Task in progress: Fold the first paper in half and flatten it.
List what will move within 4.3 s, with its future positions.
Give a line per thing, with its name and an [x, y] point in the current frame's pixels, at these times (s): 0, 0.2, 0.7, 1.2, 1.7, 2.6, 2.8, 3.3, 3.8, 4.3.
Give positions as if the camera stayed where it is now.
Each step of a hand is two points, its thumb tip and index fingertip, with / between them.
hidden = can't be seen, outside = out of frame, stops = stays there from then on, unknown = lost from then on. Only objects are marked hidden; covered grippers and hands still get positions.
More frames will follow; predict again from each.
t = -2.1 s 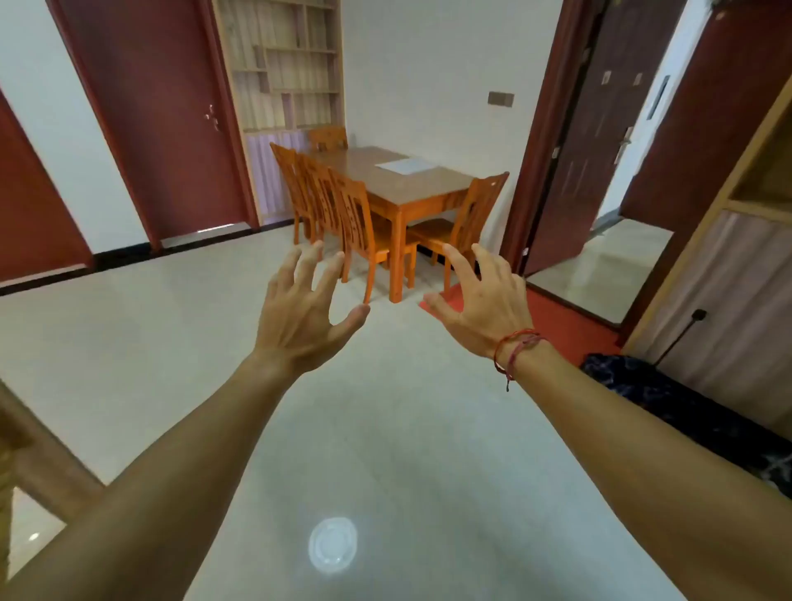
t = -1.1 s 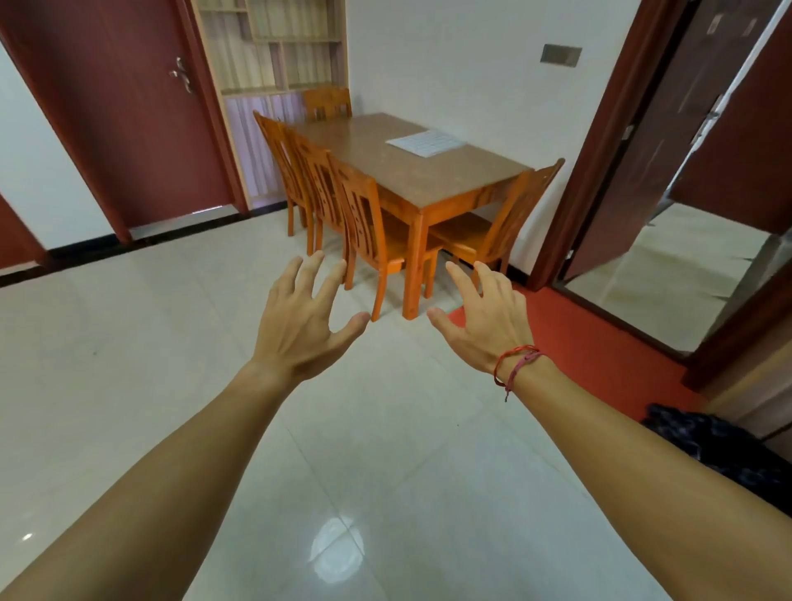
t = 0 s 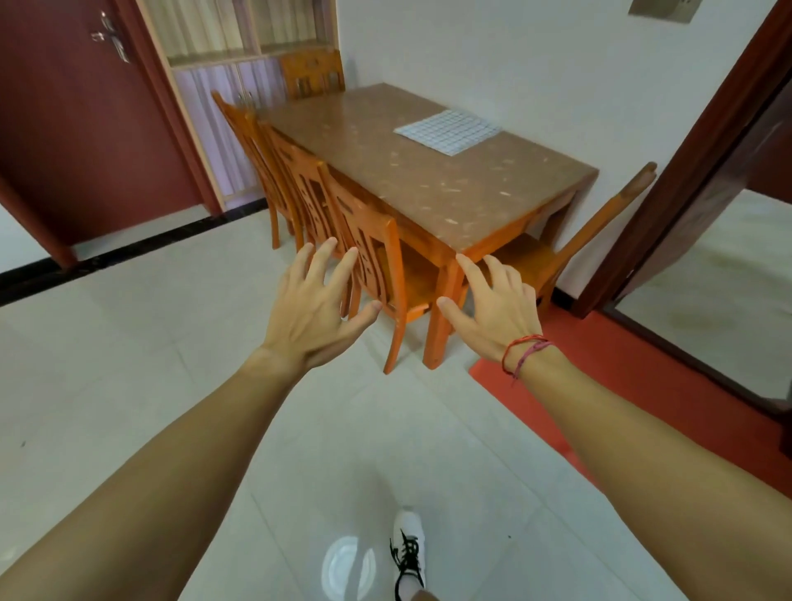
left hand: [378, 297]/[349, 250] [386, 234]/[362, 197] [397, 170]/[382, 145] [398, 133]/[389, 116] [413, 118]/[406, 108] [430, 124]/[429, 115] [434, 134]/[430, 126] [442, 145]/[440, 138] [437, 148]/[435, 153] [435, 140]/[434, 142]
right hand: [444, 295]/[463, 253] [442, 239]/[458, 206] [437, 183]/[448, 162] [438, 141]/[451, 125] [447, 125]/[458, 111] [450, 124]/[460, 116] [451, 133]/[459, 127] [446, 149]/[453, 142] [445, 153]/[450, 147] [447, 152]/[450, 151]

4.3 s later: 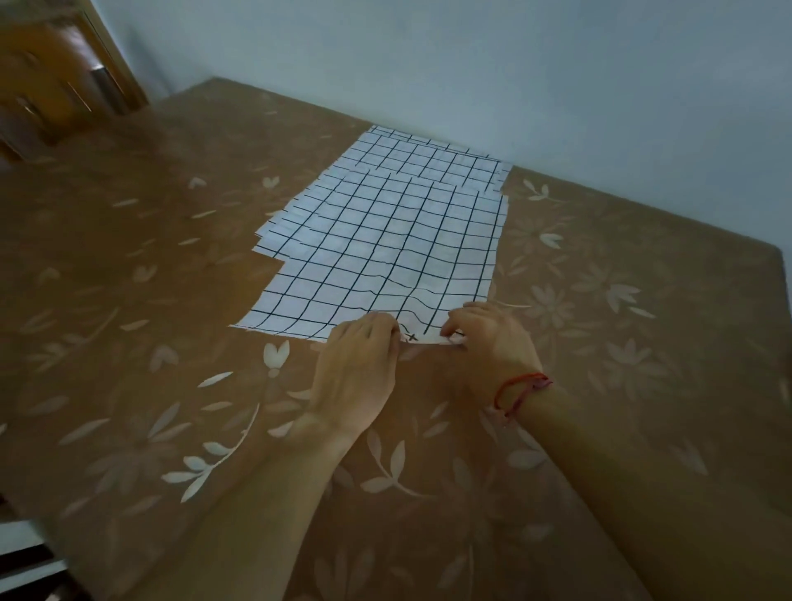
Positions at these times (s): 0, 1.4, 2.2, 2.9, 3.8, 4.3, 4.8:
white grid-patterned paper sheet: [389, 252] outside outside outside outside outside outside
left hand: [394, 332]/[394, 337] outside [346, 559]/[344, 516] outside outside outside outside
right hand: [441, 347]/[445, 336] outside [664, 583]/[673, 529] outside outside outside outside

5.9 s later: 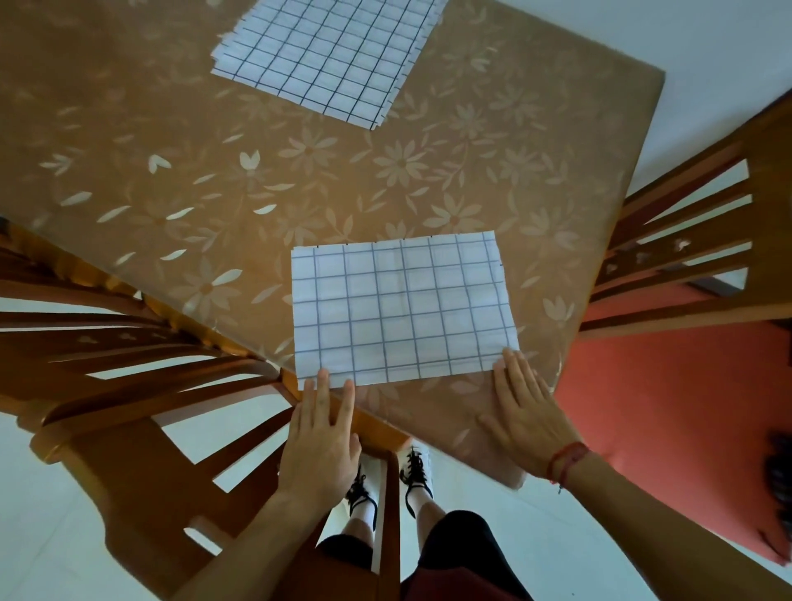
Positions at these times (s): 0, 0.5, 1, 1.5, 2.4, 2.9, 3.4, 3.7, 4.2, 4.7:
white grid-patterned paper sheet: [401, 307] [399, 308] [402, 306] [405, 303] [445, 284] [439, 295] [433, 305] [435, 290] stops
left hand: [355, 440]/[344, 381] [353, 431]/[345, 387] [388, 371]/[393, 342] [388, 378]/[392, 343] [376, 363]/[410, 321] unknown
right hand: [481, 406]/[503, 367] [495, 374]/[500, 356] [505, 275]/[508, 298] [483, 275]/[491, 283] [501, 346]/[507, 343] unknown

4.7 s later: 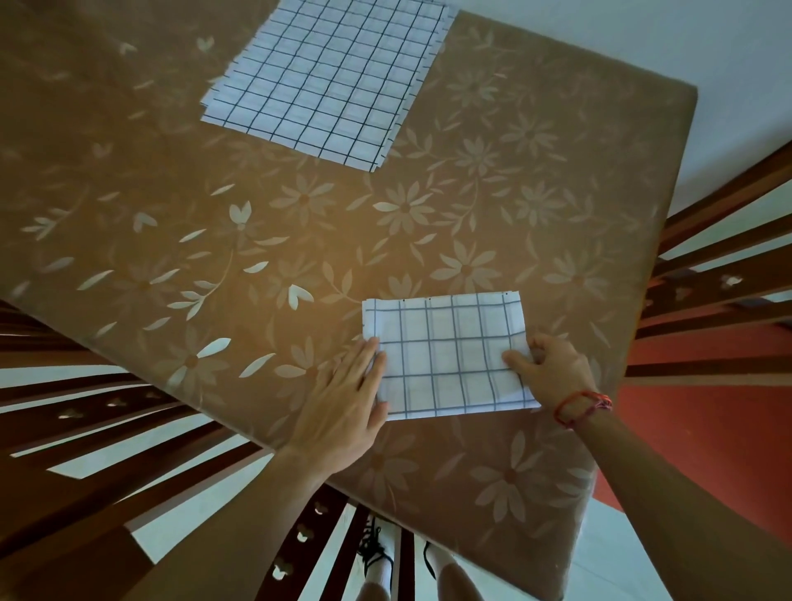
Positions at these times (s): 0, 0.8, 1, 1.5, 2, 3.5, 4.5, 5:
left hand: [385, 396]/[378, 351] [383, 404]/[370, 355] [382, 400]/[369, 355] [383, 399]/[366, 354] [382, 401]/[365, 355] [372, 421]/[393, 396] [370, 424]/[392, 390] [442, 444]/[432, 396]
right hand: [505, 351]/[516, 356] [462, 373]/[469, 339] [377, 466]/[388, 411] [462, 460]/[497, 411] [413, 428]/[433, 380] [511, 354]/[517, 330] [509, 347]/[515, 347] [500, 402]/[501, 399]

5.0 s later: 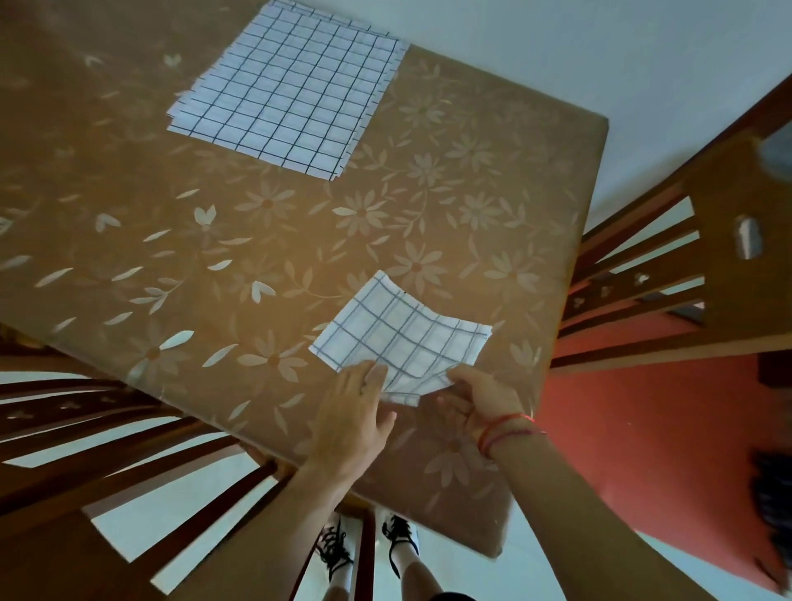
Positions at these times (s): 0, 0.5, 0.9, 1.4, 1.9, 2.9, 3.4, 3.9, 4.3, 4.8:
white grid-patterned paper sheet: [400, 340] [388, 366] [374, 386] [371, 362] [371, 357] [374, 355] [371, 357] [372, 356] [372, 356] [379, 360]
left hand: [394, 418]/[385, 375] [341, 429]/[359, 403] [328, 441]/[329, 408] [317, 386]/[314, 383] [318, 377]/[313, 349] [322, 369]/[320, 333] stops
right hand: [444, 376]/[444, 374] [450, 416]/[457, 381] [449, 423]/[429, 417] [422, 371]/[421, 367] [419, 359]/[422, 361] [328, 367]/[333, 329] [371, 371]/[393, 323] [392, 372]/[413, 330] [386, 351]/[391, 307] [424, 348]/[436, 345]

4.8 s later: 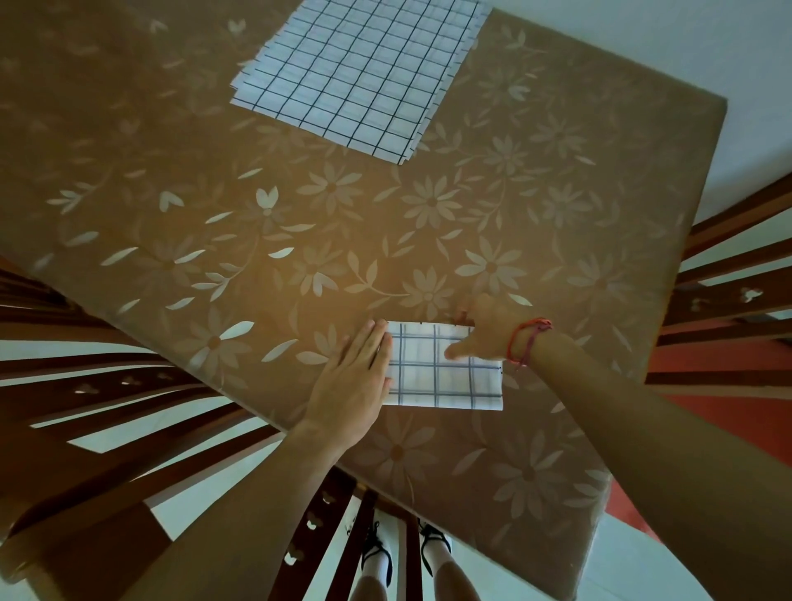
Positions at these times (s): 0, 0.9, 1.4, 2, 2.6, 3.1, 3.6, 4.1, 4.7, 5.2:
white grid-patterned paper sheet: [439, 364] [465, 371] [458, 391] [445, 382] [440, 373] [442, 373] [445, 370] [438, 371] [441, 372] [453, 349]
left hand: [387, 375]/[383, 332] [420, 432]/[428, 383] [424, 419]/[424, 410] [408, 405]/[405, 404] [398, 385]/[392, 358] [398, 387]/[403, 353] [399, 393]/[404, 354] [397, 388]/[401, 354] [405, 383]/[413, 352] [421, 342]/[425, 316]
right hand: [483, 352]/[496, 350] [484, 394]/[487, 390] [509, 421]/[496, 381] [479, 414]/[479, 414] [467, 374]/[477, 381] [466, 370]/[483, 373] [410, 383]/[410, 342] [443, 389]/[466, 340] [443, 389]/[464, 333] [480, 356]/[478, 341]

